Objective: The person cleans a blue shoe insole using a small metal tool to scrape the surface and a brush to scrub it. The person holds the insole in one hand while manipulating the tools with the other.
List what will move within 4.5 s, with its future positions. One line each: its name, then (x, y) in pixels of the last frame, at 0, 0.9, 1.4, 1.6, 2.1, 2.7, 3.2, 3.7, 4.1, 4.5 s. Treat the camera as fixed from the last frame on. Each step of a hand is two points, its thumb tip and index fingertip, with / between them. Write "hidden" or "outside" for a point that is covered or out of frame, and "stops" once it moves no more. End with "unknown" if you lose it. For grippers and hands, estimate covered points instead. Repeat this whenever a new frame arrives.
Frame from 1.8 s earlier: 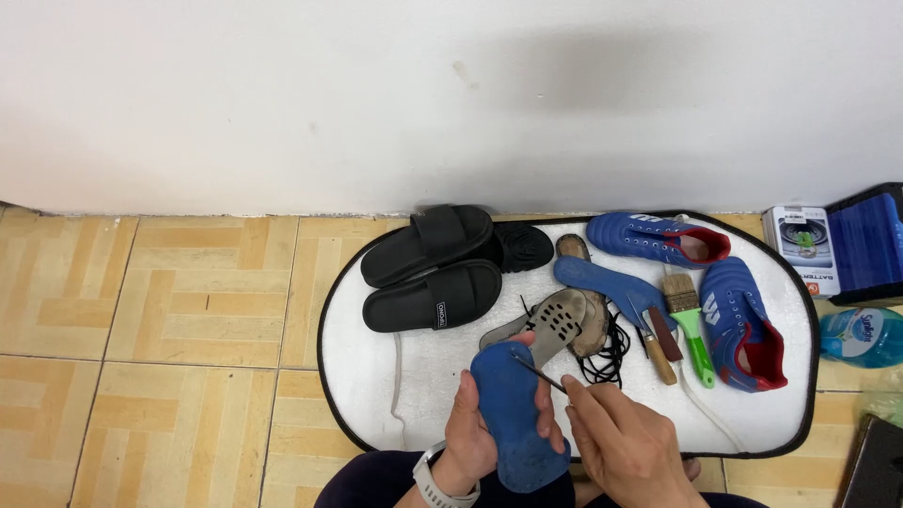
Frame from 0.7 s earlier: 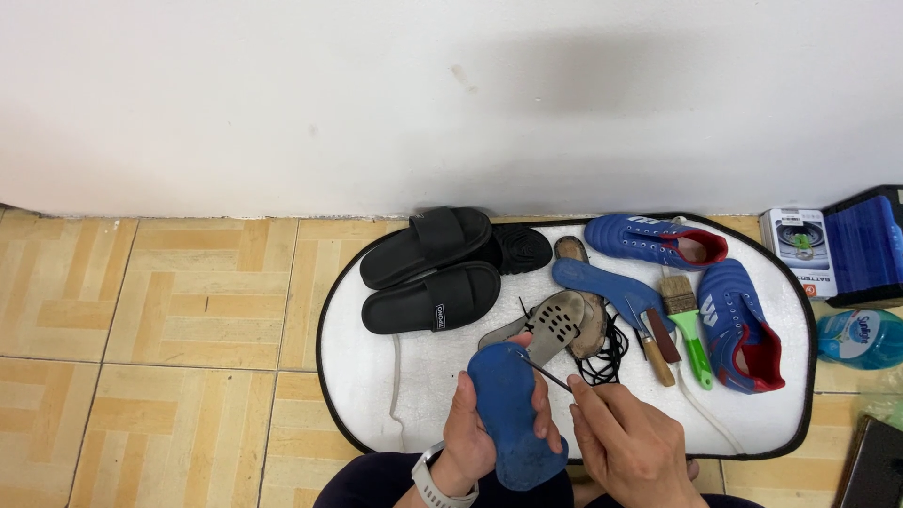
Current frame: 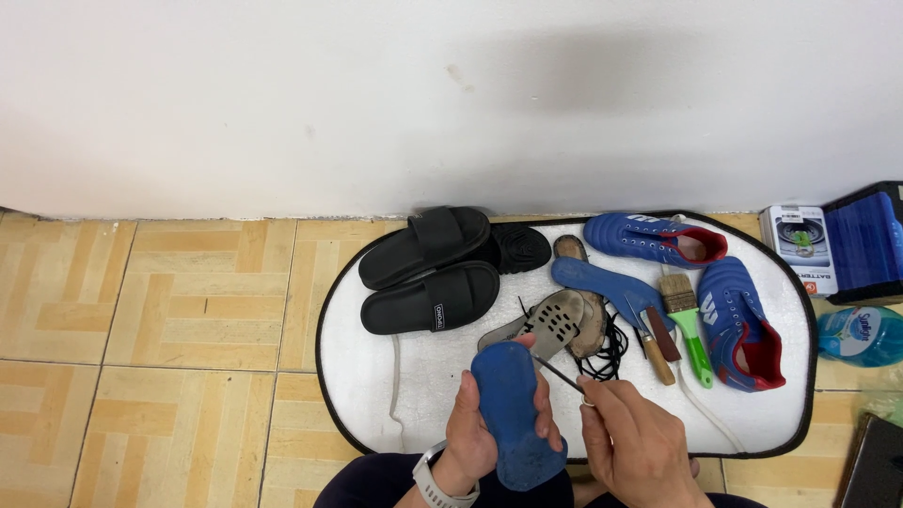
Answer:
blue shoe insole: (515, 416) (536, 427) stops
thin metal scraping tool: (564, 378) (552, 367) (548, 371) (550, 365) (546, 368) (558, 379) stops
left hand: (465, 367)/(531, 330) (491, 376)/(558, 349) (489, 375)/(553, 345) (492, 375)/(555, 344) (494, 372)/(557, 345) (493, 377)/(555, 346) (493, 376)/(555, 344) (494, 373)/(558, 345) stops
right hand: (590, 409)/(586, 380) (569, 420)/(557, 360) (569, 418)/(553, 357) (568, 418)/(555, 360) (572, 416)/(556, 357) (572, 409)/(573, 391) (569, 408)/(572, 394) (572, 407)/(570, 386) (572, 406)/(570, 387) (583, 412)/(580, 391)

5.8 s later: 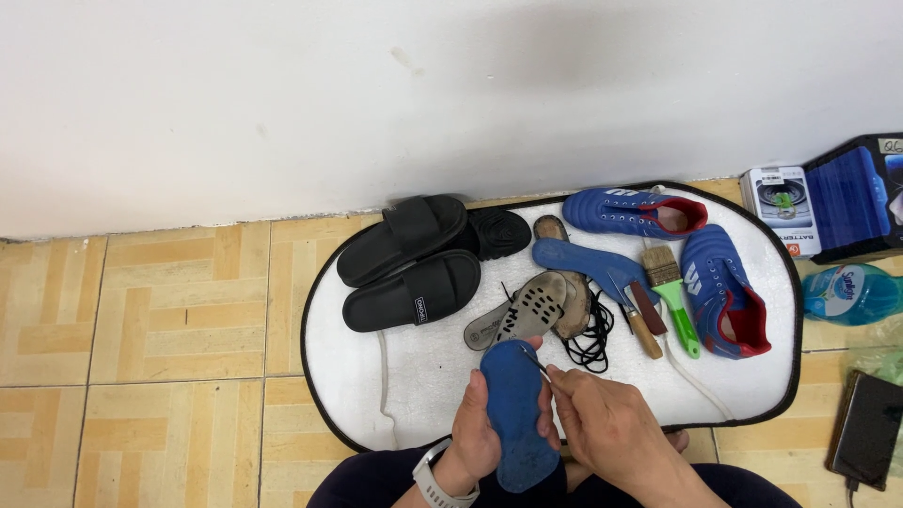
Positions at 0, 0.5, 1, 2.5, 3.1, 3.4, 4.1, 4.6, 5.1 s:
right hand: (555, 396)/(552, 376) (565, 399)/(560, 376) (566, 397)/(560, 376) (558, 401)/(552, 390) (561, 399)/(556, 385) (568, 395)/(565, 387) (559, 406)/(560, 394) stops

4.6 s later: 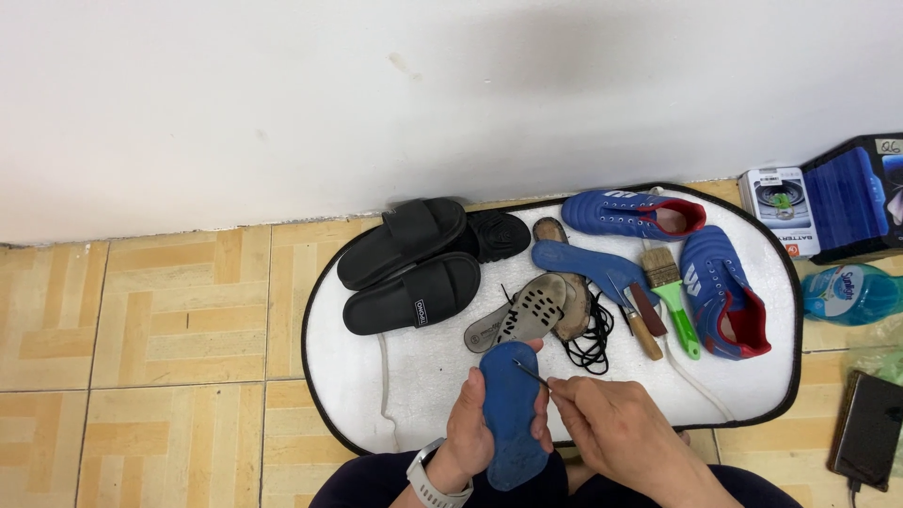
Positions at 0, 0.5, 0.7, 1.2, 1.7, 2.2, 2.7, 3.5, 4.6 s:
thin metal scraping tool: (538, 377) (537, 377) (544, 371) (549, 370) (548, 369) (537, 381) (540, 375) (543, 373) (549, 354)
right hand: (561, 406)/(561, 393) (560, 406)/(559, 393) (563, 397)/(562, 386) (567, 396)/(564, 389) (567, 396)/(565, 387) (558, 407)/(553, 403) (562, 400)/(557, 391) (583, 402)/(559, 379) (579, 379)/(568, 361)

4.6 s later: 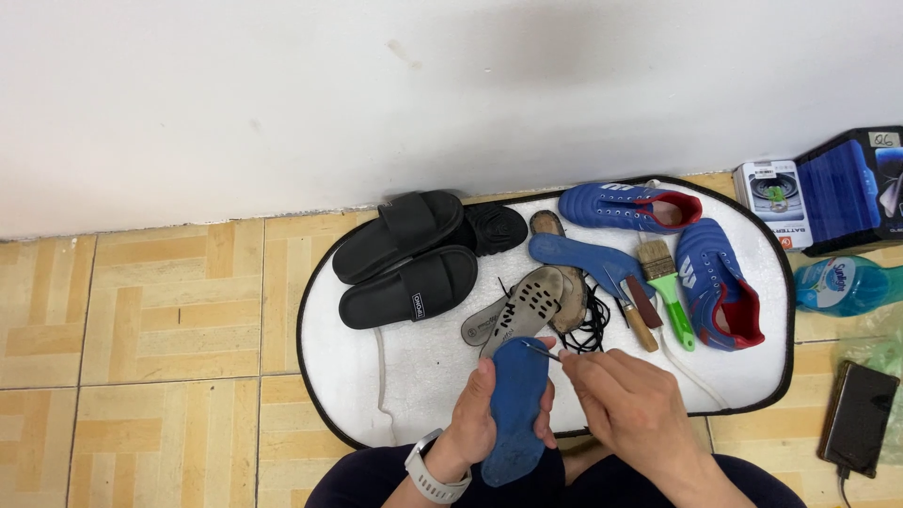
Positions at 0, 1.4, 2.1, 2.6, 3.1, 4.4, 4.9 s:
left hand: (480, 353)/(551, 336) (472, 352)/(540, 329) (473, 354)/(539, 330) (471, 356)/(540, 333) (469, 360)/(539, 333) (468, 367)/(534, 331) (472, 369)/(535, 332)
right hand: (577, 379)/(567, 361) (579, 379)/(566, 362) (575, 383)/(564, 366) (567, 389)/(556, 372) (564, 391)/(553, 374) stops

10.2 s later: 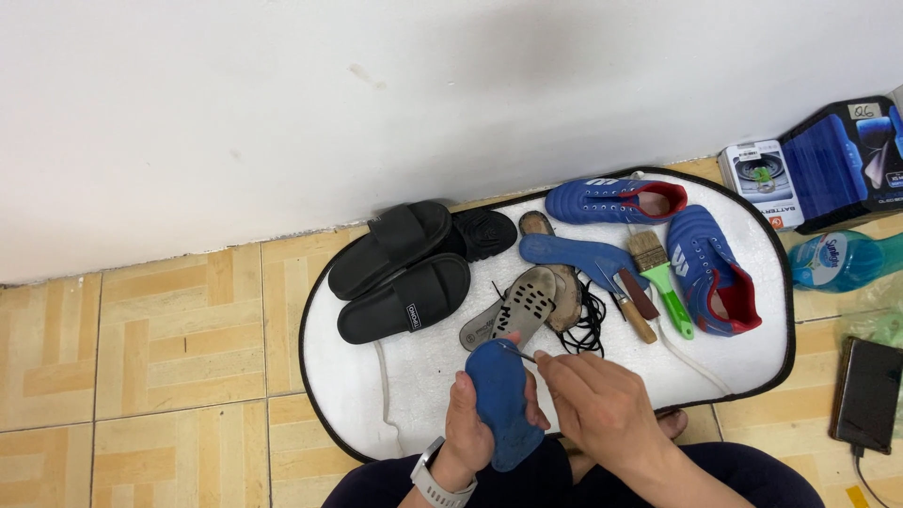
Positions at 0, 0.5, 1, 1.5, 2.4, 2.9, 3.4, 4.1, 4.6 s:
blue shoe insole: (504, 404) (504, 443) (517, 477) (500, 439) outside outside outside outside outside
thin metal scraping tool: (528, 357) (555, 353) (539, 417) (533, 411) outside outside outside (852, 419) (670, 474)
left hand: (459, 370)/(515, 330) (452, 380)/(513, 347) (476, 437)/(525, 389) (495, 462)/(518, 395) outside outside outside (530, 493)/(619, 468) (522, 461)/(596, 423)
right hand: (550, 377)/(540, 363) (570, 376)/(568, 363) (518, 419)/(516, 393) (510, 414)/(513, 411) outside outside outside outside/(879, 449) outside/(702, 483)

